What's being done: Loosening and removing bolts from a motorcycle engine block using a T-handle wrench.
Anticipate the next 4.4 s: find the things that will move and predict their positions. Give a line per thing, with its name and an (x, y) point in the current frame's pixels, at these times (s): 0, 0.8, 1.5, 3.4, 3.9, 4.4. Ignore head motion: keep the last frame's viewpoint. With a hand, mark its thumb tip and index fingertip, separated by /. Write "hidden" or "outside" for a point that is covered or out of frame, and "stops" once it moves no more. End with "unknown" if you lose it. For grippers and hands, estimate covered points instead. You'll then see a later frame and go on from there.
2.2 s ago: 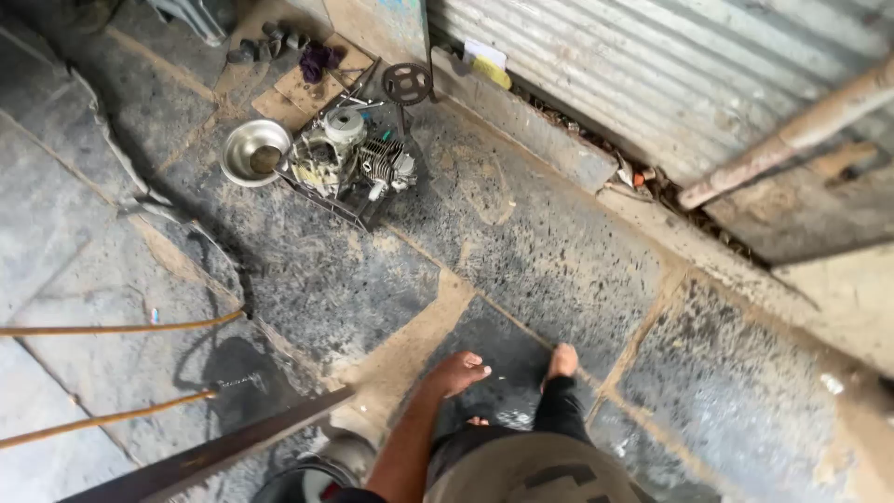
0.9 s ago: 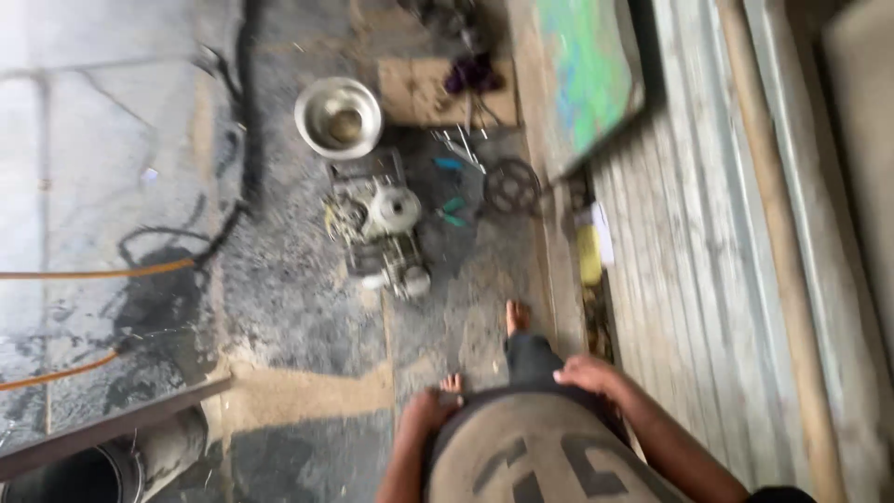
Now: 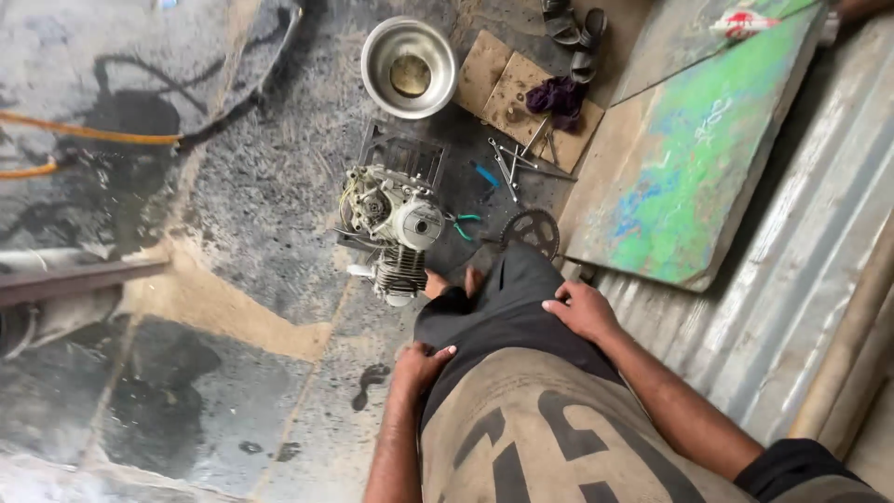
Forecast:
dark steel T-handle wrench: (541, 165) (541, 165) (541, 165) (541, 165) (541, 165) (520, 168)
left hand: (455, 360)/(431, 363) (533, 332)/(535, 350) (358, 280)/(353, 285) unknown
right hand: (547, 318)/(561, 312) (555, 213)/(561, 197) (400, 163)/(402, 160) (544, 196)/(548, 196) (522, 213)/(526, 212) (527, 204)/(525, 203)

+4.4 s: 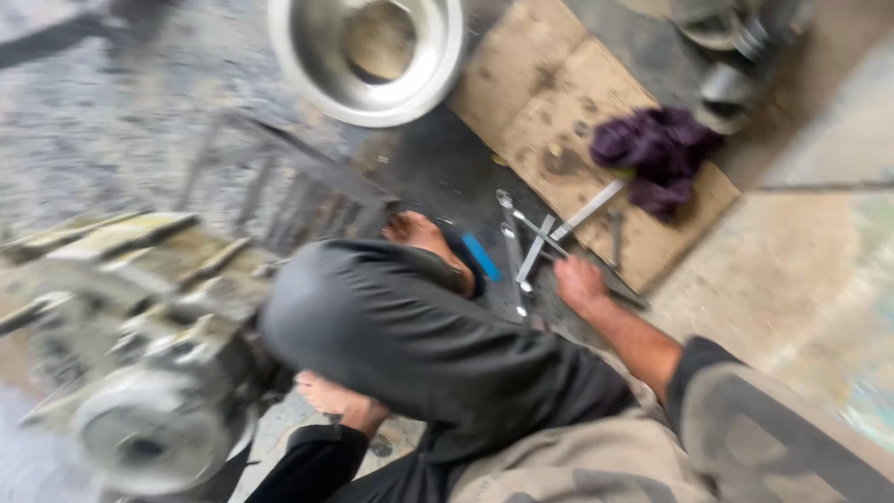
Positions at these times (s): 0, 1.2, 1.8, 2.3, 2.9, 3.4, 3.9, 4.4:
dark steel T-handle wrench: (576, 263) outside outside outside hidden outside outside outside
right hand: (566, 271)/(563, 267) outside (58, 209)/(86, 191) (84, 255)/(88, 227) outside outside outside outside

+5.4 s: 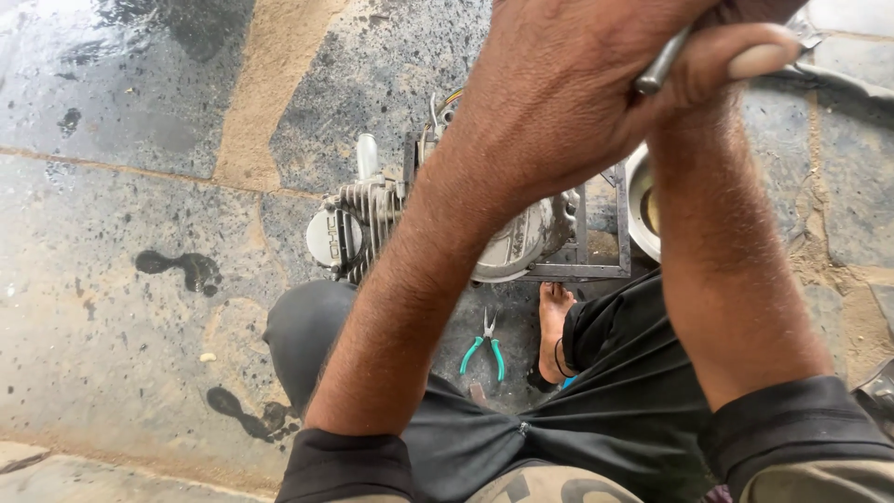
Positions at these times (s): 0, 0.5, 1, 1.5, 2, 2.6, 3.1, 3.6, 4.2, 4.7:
dark steel T-handle wrench: (668, 59) (624, 25) (621, 89) (475, 97) (466, 95) (456, 117) (457, 114) (461, 99) (460, 104) (425, 138)
right hand: (743, 139)/(741, 155) (797, 120)/(797, 136) outside/(740, 5) outside outside (370, 62)/(418, 11) (395, 52)/outside (410, 31)/outside (438, 42)/outside (306, 60)/(403, 111)

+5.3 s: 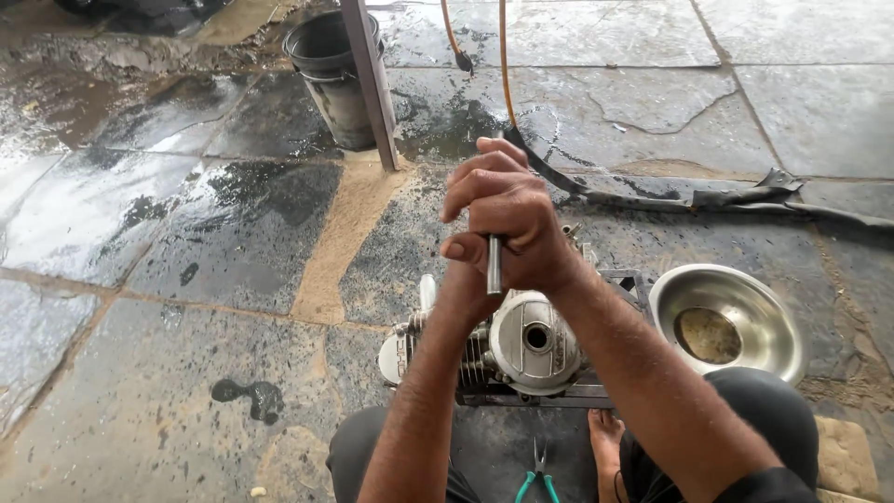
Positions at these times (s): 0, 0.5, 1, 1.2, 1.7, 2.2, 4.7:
dark steel T-handle wrench: (493, 251) (492, 219) (460, 222) (477, 214) (465, 239) (459, 237) hidden
left hand: (517, 234)/(523, 225) (523, 263)/(518, 246) (484, 269)/(490, 269) (483, 277)/(486, 271) (497, 273)/(501, 258) (476, 278)/(477, 271) (469, 277)/(477, 256)
right hand: (432, 256)/(482, 252) (518, 142)/(483, 216) (509, 181)/(474, 190) (520, 238)/(571, 167) (474, 164)/(440, 207) (521, 257)/(485, 199) (587, 259)/(549, 255)

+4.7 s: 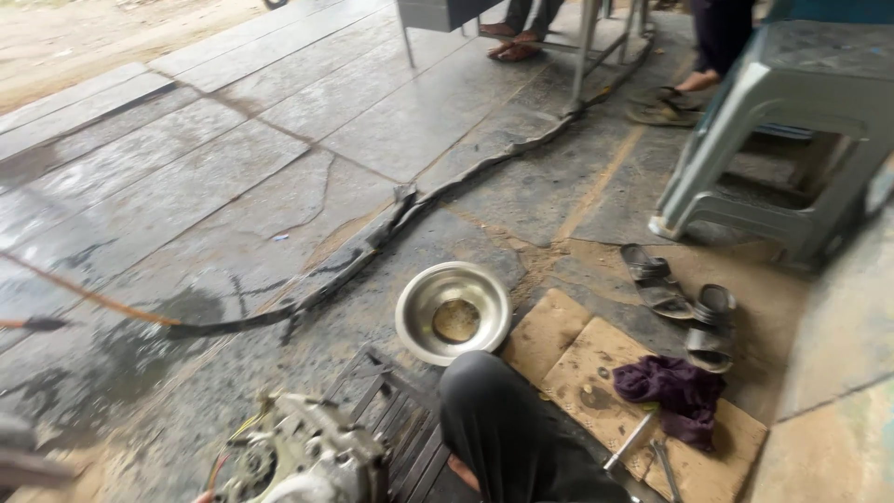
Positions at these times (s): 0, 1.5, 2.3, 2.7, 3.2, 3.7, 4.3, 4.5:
left hand: (243, 482)/(235, 453) outside outside outside outside outside outside outside
right hand: (226, 473)/(207, 486) outside outside outside outside outside outside outside

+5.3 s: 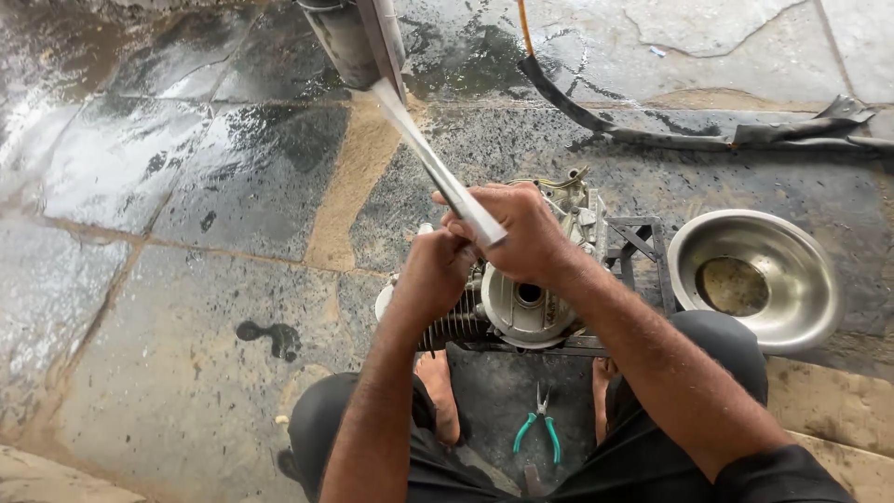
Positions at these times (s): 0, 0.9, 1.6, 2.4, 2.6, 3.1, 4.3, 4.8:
dark steel T-handle wrench: (454, 203) (419, 207) (427, 210) (456, 201) (457, 208) (470, 211) (612, 164) (602, 167)
left hand: (474, 244)/(474, 250) (486, 274)/(474, 264) (480, 229)/(480, 222) (477, 227)/(476, 225) (483, 228)/(473, 232) (475, 265)/(477, 262) (476, 261)/(479, 251) (478, 258)/(470, 263)
right hand: (453, 220)/(446, 207) (425, 237)/(434, 208) (442, 233)/(441, 214) (450, 224)/(443, 191) (448, 233)/(457, 220) (474, 228)/(449, 194) (595, 177)/(583, 161) (588, 186)/(573, 166)

